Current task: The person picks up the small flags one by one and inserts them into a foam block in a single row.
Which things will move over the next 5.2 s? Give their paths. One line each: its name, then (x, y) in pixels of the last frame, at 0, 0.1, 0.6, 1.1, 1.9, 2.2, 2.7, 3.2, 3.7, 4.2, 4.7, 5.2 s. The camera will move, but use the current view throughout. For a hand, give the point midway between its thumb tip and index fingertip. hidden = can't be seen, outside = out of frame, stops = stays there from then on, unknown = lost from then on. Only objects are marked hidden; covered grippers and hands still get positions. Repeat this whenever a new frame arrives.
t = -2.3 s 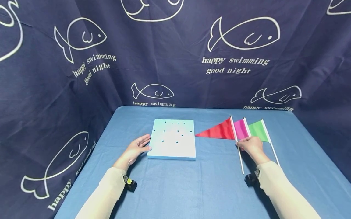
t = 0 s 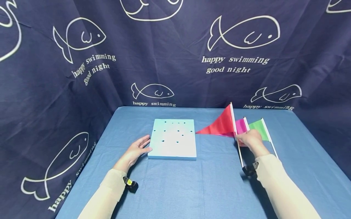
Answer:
red triangular flag on white stick: (224, 123) (224, 122) (221, 113) (218, 107) (208, 98) (203, 96) (194, 93) (188, 90) (180, 89) (174, 87) (166, 88) (166, 87)
right hand: (242, 139) (242, 139) (237, 130) (233, 125) (223, 115) (219, 113) (209, 109) (201, 108) (194, 108) (186, 107) (180, 106) (177, 106)

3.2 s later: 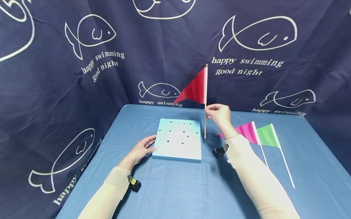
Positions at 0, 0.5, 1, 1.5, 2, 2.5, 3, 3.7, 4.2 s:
red triangular flag on white stick: (196, 91) (188, 89) (182, 87) (174, 87) (174, 87) (168, 88) (172, 105) (167, 105) (167, 106)
right hand: (210, 110) (201, 109) (194, 108) (188, 107) (184, 106) (179, 107) (177, 108) (174, 107) (174, 109)

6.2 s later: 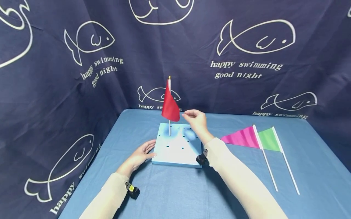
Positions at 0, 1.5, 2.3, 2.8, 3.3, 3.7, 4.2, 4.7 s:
right hand: (187, 114) (241, 125) (267, 135) (270, 143) (271, 153) (271, 157) (272, 160) (273, 161)

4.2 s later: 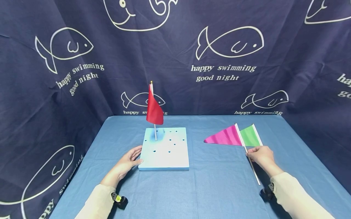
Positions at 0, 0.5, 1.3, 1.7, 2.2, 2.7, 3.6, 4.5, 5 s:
pink triangular flag on white stick: (229, 137) (230, 137) (230, 132) (228, 125) (225, 118) (218, 113) (198, 105) (181, 103) (176, 99)
right hand: (252, 156) (253, 157) (252, 152) (248, 147) (241, 139) (233, 133) (211, 125) (195, 120) (185, 118)

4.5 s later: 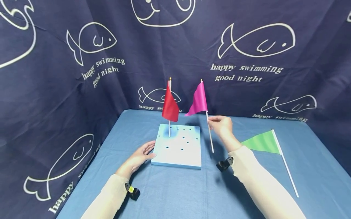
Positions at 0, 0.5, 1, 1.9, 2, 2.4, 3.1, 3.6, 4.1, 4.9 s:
pink triangular flag on white stick: (199, 102) (194, 98) (190, 95) (188, 99) (188, 99) (185, 101) (183, 102) (180, 104) stops
right hand: (212, 120) (201, 117) (195, 114) (193, 114) (192, 115) (190, 117) (189, 118) (187, 119) (190, 120) (208, 121)

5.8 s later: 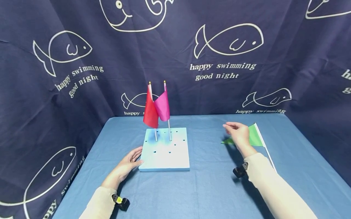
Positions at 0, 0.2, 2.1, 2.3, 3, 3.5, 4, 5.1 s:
green triangular flag on white stick: (253, 136) (253, 136) hidden (247, 137) (243, 131) (240, 126) (233, 119) (209, 104)
right hand: (229, 124) (241, 125) unknown

